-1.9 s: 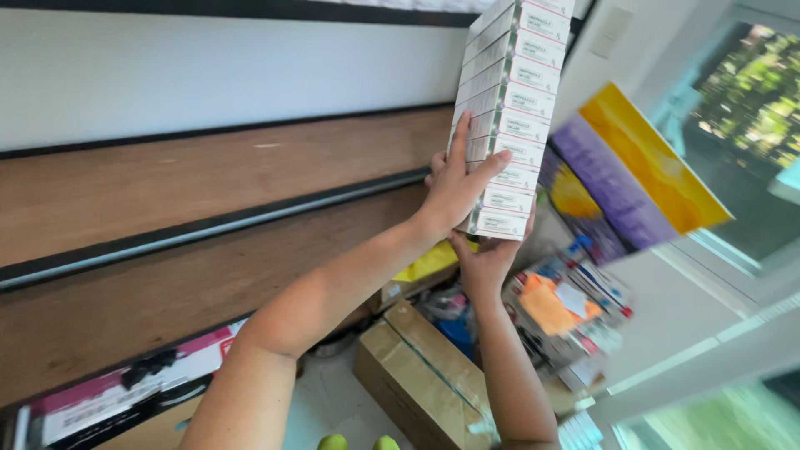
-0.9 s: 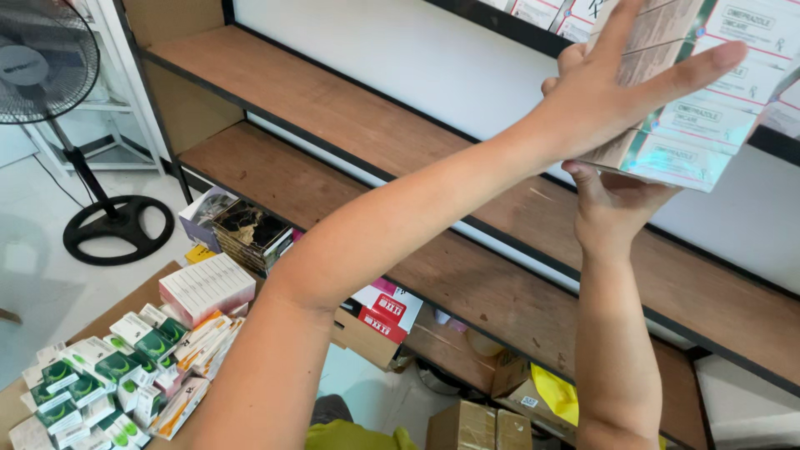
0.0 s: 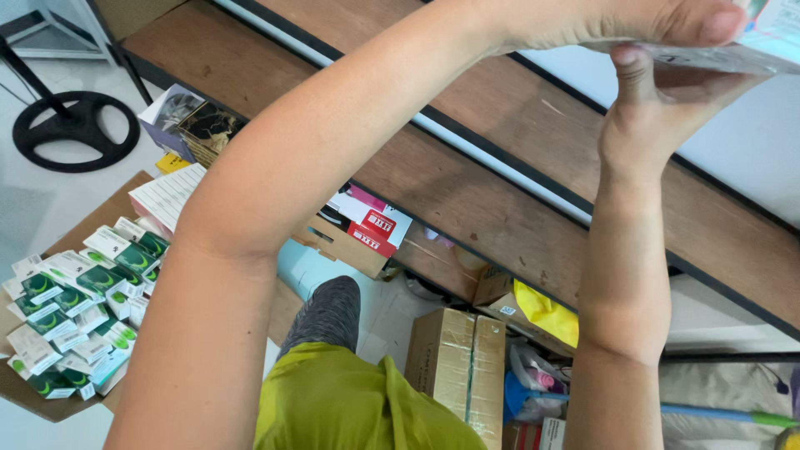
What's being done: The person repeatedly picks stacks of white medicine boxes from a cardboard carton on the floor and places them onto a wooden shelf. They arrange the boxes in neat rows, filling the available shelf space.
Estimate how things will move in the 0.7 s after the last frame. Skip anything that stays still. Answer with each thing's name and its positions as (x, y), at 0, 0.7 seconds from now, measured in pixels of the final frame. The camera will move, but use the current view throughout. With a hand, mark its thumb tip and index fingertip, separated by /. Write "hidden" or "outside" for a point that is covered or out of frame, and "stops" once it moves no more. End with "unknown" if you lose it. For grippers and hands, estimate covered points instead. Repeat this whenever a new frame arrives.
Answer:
wrapped stack of white medicine boxes: (725, 35) outside
left hand: (702, 43)/(678, 47) outside
right hand: (618, 70)/(766, 43) outside

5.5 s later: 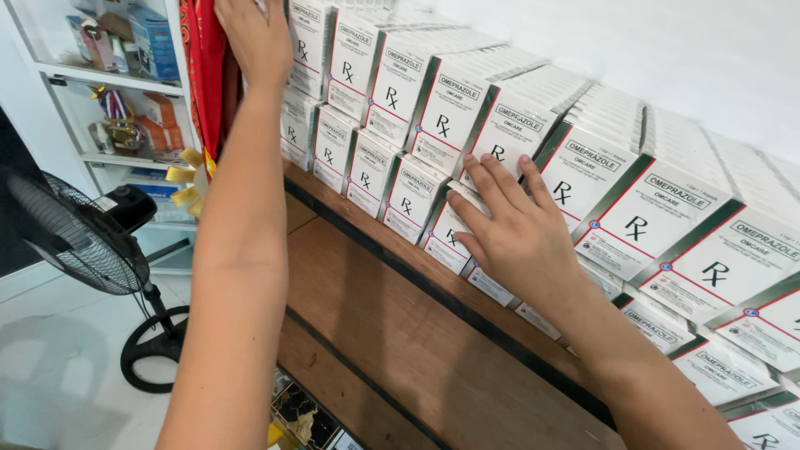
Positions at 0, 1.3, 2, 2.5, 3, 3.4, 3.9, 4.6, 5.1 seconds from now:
left hand: outside (327, 12)/outside unknown
right hand: (458, 236)/(455, 196) (445, 274)/(438, 234) (492, 270)/(486, 223) (670, 369)/(693, 323) unknown

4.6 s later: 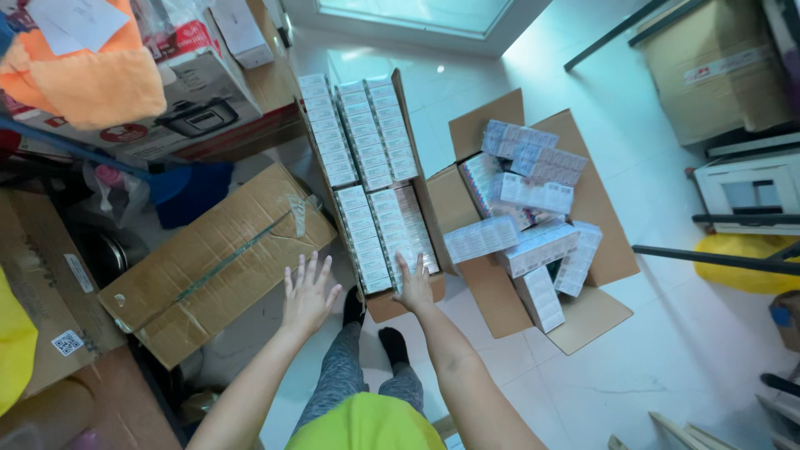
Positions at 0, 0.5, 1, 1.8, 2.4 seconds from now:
wrapped stack of white medicine boxes: (392, 231) (407, 244) (298, 242) (198, 361) outside
wrapped stack of white medicine boxes: (362, 238) (362, 238) (362, 238) (373, 250) (349, 281)
left hand: (339, 288)/(327, 257) (376, 288)/(358, 256) (301, 273)/(289, 252) (173, 406)/(182, 377) outside
right hand: (392, 302)/(397, 254) (416, 299)/(424, 253) (362, 293)/(374, 249) (377, 278)/(375, 278) (362, 380)/(361, 368)

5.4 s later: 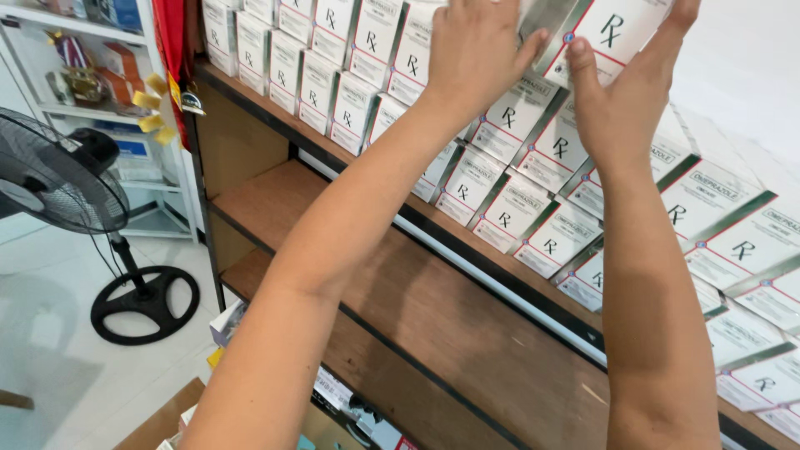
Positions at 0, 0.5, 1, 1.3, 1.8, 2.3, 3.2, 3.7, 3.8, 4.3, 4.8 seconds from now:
wrapped stack of white medicine boxes: (500, 15) outside outside outside outside outside stops
wrapped stack of white medicine boxes: (600, 35) (615, 31) (609, 3) (594, 4) (600, 7) outside outside outside outside outside outside
right hand: (581, 69)/(692, 2) (571, 82)/(702, 1) (565, 80)/outside (559, 81)/outside (564, 75)/outside outside outside outside outside (356, 100)/(348, 53) (380, 185)/(374, 140)

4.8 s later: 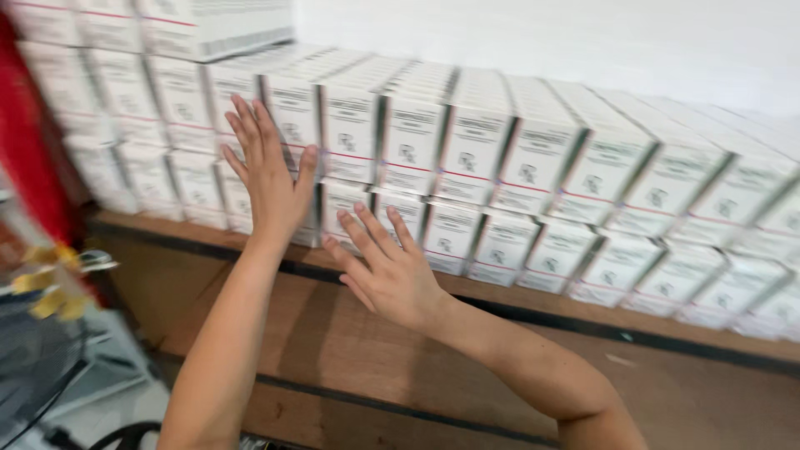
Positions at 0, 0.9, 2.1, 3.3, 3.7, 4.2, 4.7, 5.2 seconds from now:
left hand: (315, 147)/(253, 104) (581, 397)/(583, 342) unknown
right hand: (347, 278)/(327, 239) (650, 419)/(682, 393) unknown

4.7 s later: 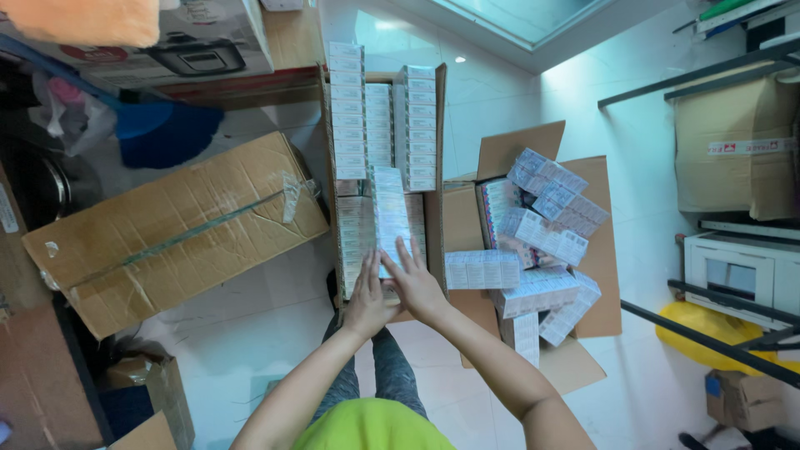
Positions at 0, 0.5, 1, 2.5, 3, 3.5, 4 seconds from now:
wrapped stack of white medicine boxes: (390, 221) (378, 238) (325, 297) hidden hidden hidden hidden
wrapped stack of white medicine boxes: (419, 127) (412, 146) (420, 152) hidden hidden hidden hidden
left hand: (408, 305)/(376, 254) (396, 292)/(356, 252) (338, 369)/(289, 319) unknown
right hand: (383, 282)/(380, 250) (403, 200)/(429, 171) (396, 218)/(423, 182) unknown

